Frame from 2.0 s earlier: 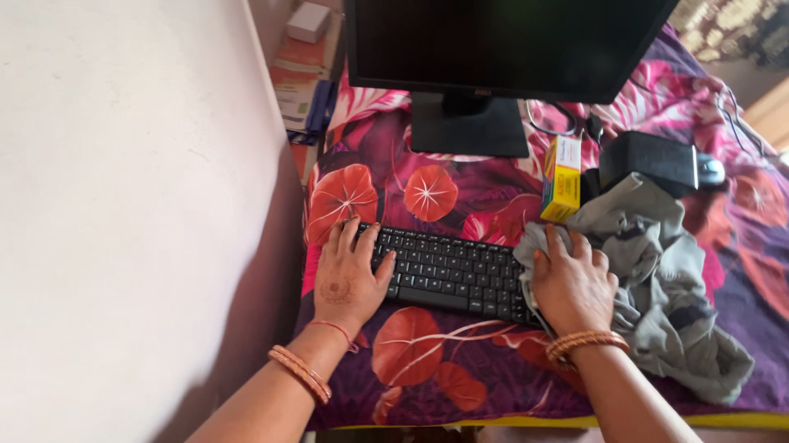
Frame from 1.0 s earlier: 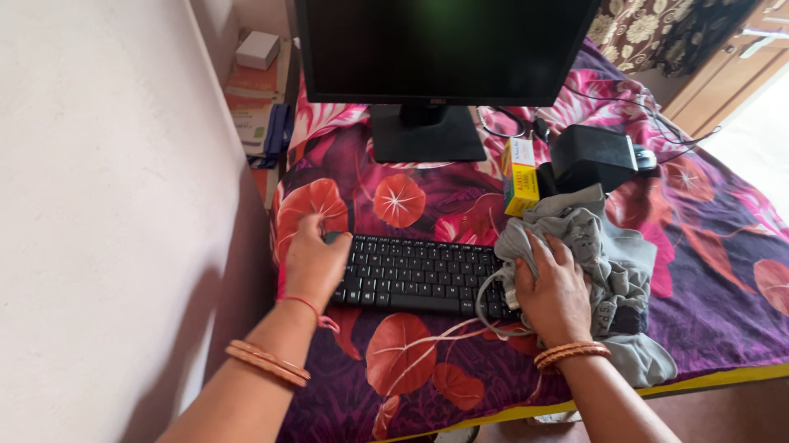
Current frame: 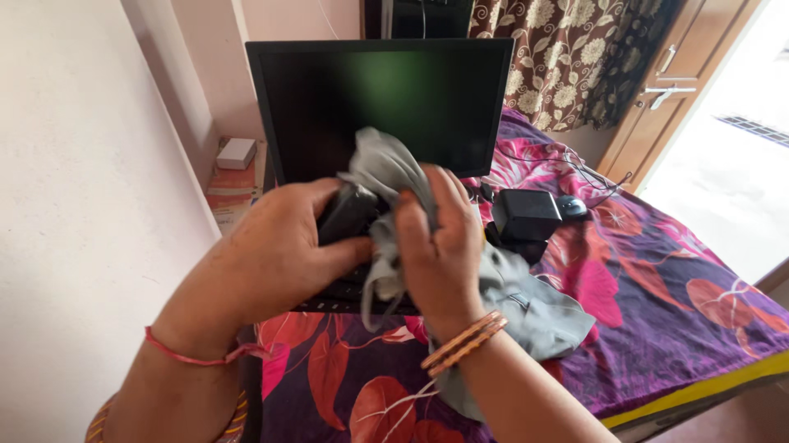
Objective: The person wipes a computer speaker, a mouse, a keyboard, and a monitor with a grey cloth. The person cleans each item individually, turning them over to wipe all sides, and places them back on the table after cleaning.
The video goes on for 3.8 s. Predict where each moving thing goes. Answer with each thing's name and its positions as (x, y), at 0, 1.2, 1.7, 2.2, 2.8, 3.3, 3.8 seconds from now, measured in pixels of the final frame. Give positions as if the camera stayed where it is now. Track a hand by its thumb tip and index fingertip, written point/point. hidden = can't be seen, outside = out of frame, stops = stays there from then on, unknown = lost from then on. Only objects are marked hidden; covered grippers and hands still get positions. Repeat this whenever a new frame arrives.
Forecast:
black keyboard: (355, 252) (345, 279) (380, 264) (336, 233) (339, 245) (336, 242) (324, 261)
grey cloth: (493, 289) (486, 297) (471, 343) (475, 308) (478, 316) (480, 323) (471, 320)
left hand: (380, 244)/(363, 219) (384, 196)/(361, 225) (386, 203)/(349, 246) (302, 159)/(328, 183) (314, 199)/(325, 204) (300, 186)/(320, 199) (235, 200)/(299, 213)
right hand: (408, 195)/(409, 181) (392, 188)/(400, 170) (477, 241)/(475, 236) (374, 260)/(383, 232) (404, 259)/(403, 238) (372, 256)/(381, 242) (352, 237)/(348, 204)

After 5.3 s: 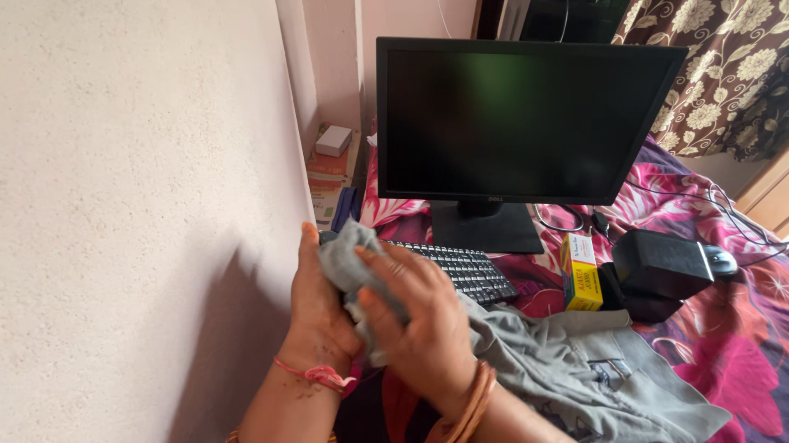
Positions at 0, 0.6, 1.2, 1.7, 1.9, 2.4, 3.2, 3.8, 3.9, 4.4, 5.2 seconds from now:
black keyboard: (438, 268) (409, 284) (408, 280) (392, 284) (403, 285) (404, 287) (412, 270) (477, 228) (468, 227) (404, 228) (379, 212)
grey cloth: (542, 363) (523, 363) (554, 363) (555, 361) (500, 363) (509, 370) (556, 355) (552, 306) (612, 352) (575, 332) (557, 338)
left hand: (303, 229)/(362, 235) (314, 228)/(348, 239) (319, 225)/(362, 228) (302, 233)/(353, 236) (302, 235)/(350, 240) (297, 234)/(345, 240) (283, 228)/(331, 232) (452, 210)/(441, 202) (440, 202)/(433, 155) (380, 170)/(413, 144) (362, 186)/(389, 145)
right hand: (361, 293)/(366, 249) (480, 265)/(491, 259) (377, 262)/(385, 235) (405, 256)/(410, 238) (448, 253)/(455, 244) (479, 273)/(489, 265) (387, 323)/(398, 263) (498, 198)/(517, 138) (477, 199)/(500, 151) (439, 209)/(459, 143) (402, 238)/(431, 183)

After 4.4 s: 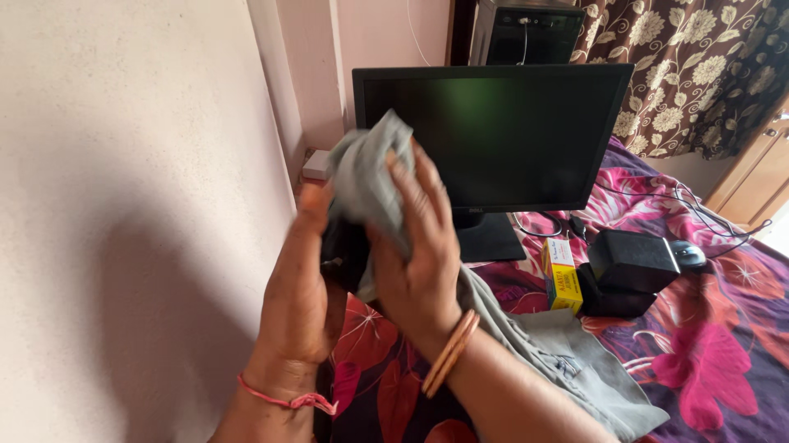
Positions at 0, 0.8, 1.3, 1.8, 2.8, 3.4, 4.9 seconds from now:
black keyboard: (345, 246) (325, 233) (368, 230) (370, 235) (345, 267) (365, 247) (351, 281)
grey cloth: (505, 332) (498, 339) (501, 359) (507, 356) (514, 376) (490, 363) (502, 364)
left hand: (310, 195)/(353, 165) (302, 209)/(333, 167) (325, 212)/(338, 162) (344, 234)/(331, 161) (310, 227)/(294, 198) (274, 219)/(286, 206) (328, 266)/(307, 226)
right hand: (378, 225)/(386, 163) (350, 254)/(374, 200) (411, 273)/(427, 246) (411, 256)/(416, 237) (406, 273)/(412, 270) (319, 296)/(324, 244) (385, 253)/(392, 225)

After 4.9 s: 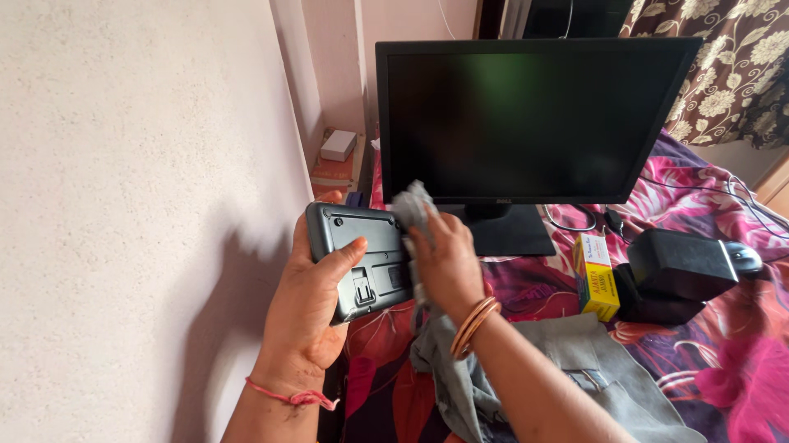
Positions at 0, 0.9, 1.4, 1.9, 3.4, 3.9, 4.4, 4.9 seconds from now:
black keyboard: (382, 258) (421, 241) (400, 272) (459, 292) (541, 249) stops
grey cloth: (530, 357) (540, 370) (490, 385) (607, 268) (502, 222) (525, 228) (592, 226) (552, 226)
left hand: (362, 240)/(341, 198) (343, 214)/(342, 194) (371, 267)/(356, 210) (428, 332)/(469, 253) (443, 87)/(435, 81) (451, 103)/(436, 79) (450, 105)/(437, 77) (456, 99)/(444, 75)
right hand: (414, 232)/(423, 204) (377, 277)/(387, 233) (466, 271)/(463, 261) (703, 107)/(692, 80) (459, 90)/(468, 58) (532, 67)/(552, 68) (641, 67)/(667, 68) (511, 42)/(528, 65)

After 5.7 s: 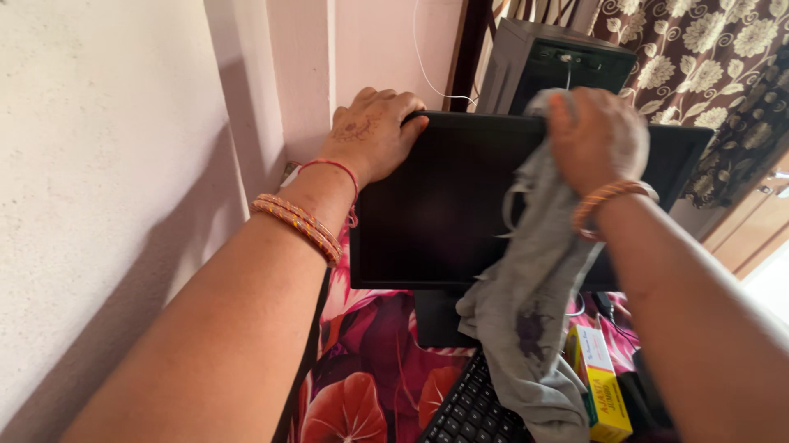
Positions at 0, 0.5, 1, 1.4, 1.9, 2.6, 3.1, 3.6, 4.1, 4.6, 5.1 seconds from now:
grey cloth: (536, 277) (591, 285) (534, 282) (486, 289) (504, 272) (597, 286) (523, 282) (499, 271) (584, 284) (602, 292) (525, 283)
left hand: (426, 118)/(417, 113) (429, 120)/(421, 118) (425, 119)/(418, 112) (418, 121)/(413, 115) (424, 119)/(416, 111) (437, 122)/(432, 114) (435, 120)/(430, 111) (434, 117)/(427, 106) (439, 122)/(433, 116) (401, 85)/(405, 89) (398, 90)/(415, 108)
right hand: (557, 95)/(572, 110) (665, 101)/(671, 123) (533, 81)/(550, 110) (424, 87)/(448, 100) (494, 90)/(514, 104) (667, 100)/(673, 123) (500, 81)/(519, 106) (459, 84)/(482, 97) (646, 104)/(651, 122) (703, 130)/(708, 142) (529, 93)/(548, 100)

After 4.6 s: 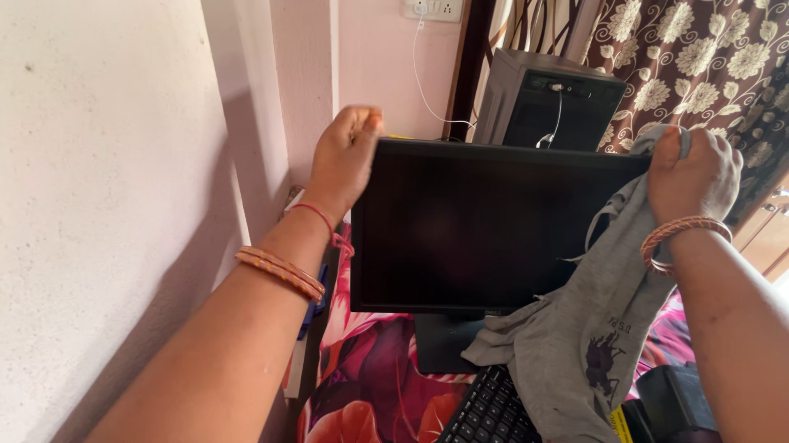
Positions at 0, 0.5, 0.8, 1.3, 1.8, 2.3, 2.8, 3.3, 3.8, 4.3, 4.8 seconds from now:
grey cloth: (592, 308) (511, 306) (474, 239) (463, 268) (486, 317) (495, 320) (488, 364) (516, 367) (505, 355) (488, 356) (479, 345)
left hand: (377, 116)/(382, 119) (374, 121)/(392, 136) (363, 130)/(381, 128) (348, 122)/(390, 142) (360, 147)/(394, 159) (354, 200)/(367, 206) (350, 211)/(362, 217) (347, 213)/(360, 220) (353, 214)/(366, 221) (356, 213)/(371, 227) (363, 215)/(374, 223)
right hand: (676, 144)/(683, 155) (503, 118)/(522, 123) (382, 169)/(401, 128) (382, 245)/(373, 205) (407, 304)/(377, 275) (415, 306)/(392, 277) (492, 318)/(470, 290) (540, 334)/(531, 299) (421, 326)/(412, 295) (396, 314)/(377, 284) (431, 273)/(423, 221)

